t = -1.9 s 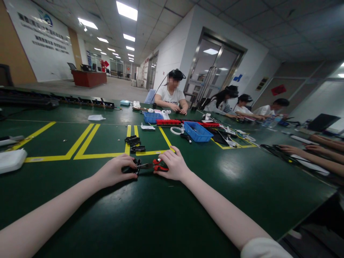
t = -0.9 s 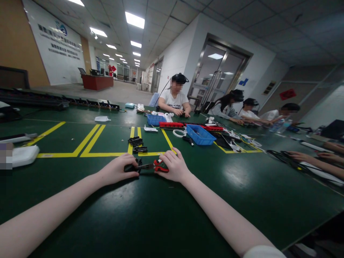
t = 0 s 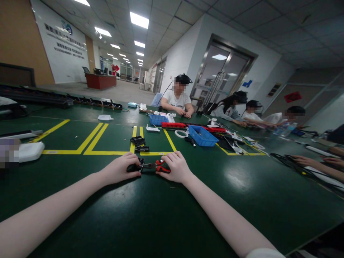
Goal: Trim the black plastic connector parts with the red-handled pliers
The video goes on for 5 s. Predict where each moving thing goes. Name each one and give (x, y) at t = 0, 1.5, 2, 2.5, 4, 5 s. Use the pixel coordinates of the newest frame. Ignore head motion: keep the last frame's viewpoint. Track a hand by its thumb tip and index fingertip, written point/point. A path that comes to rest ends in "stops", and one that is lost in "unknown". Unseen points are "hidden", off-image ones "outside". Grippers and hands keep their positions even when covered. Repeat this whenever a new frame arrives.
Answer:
left hand: (140, 174)/(140, 168) (140, 174)/(146, 158) (141, 174)/(147, 160) stops

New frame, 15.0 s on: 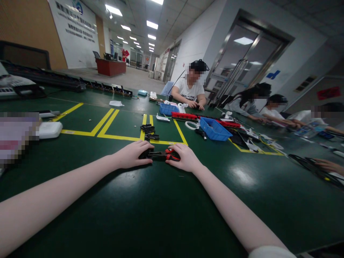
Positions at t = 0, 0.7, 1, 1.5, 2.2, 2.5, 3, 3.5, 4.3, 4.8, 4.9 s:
left hand: (152, 161)/(155, 148) (152, 161)/(155, 148) (152, 162)/(155, 148) (152, 162)/(155, 149) (152, 162)/(152, 155) (152, 161)/(150, 154) (151, 160)/(149, 156) (151, 159)/(151, 155) (149, 154)/(150, 155) stops

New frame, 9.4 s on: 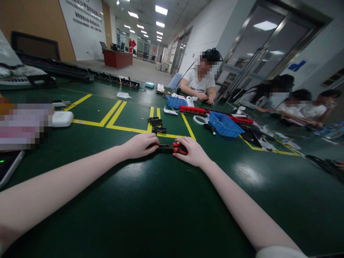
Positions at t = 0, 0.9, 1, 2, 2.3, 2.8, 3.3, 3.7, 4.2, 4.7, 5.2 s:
left hand: (158, 147)/(158, 147) (157, 147)/(158, 147) (157, 147)/(158, 147) (156, 145)/(155, 147) (157, 146)/(156, 146) (156, 146)/(156, 146) (156, 147)/(155, 145) (157, 147)/(156, 143) (155, 146)/(160, 142) (151, 141)/(158, 140) (158, 149)/(159, 145)

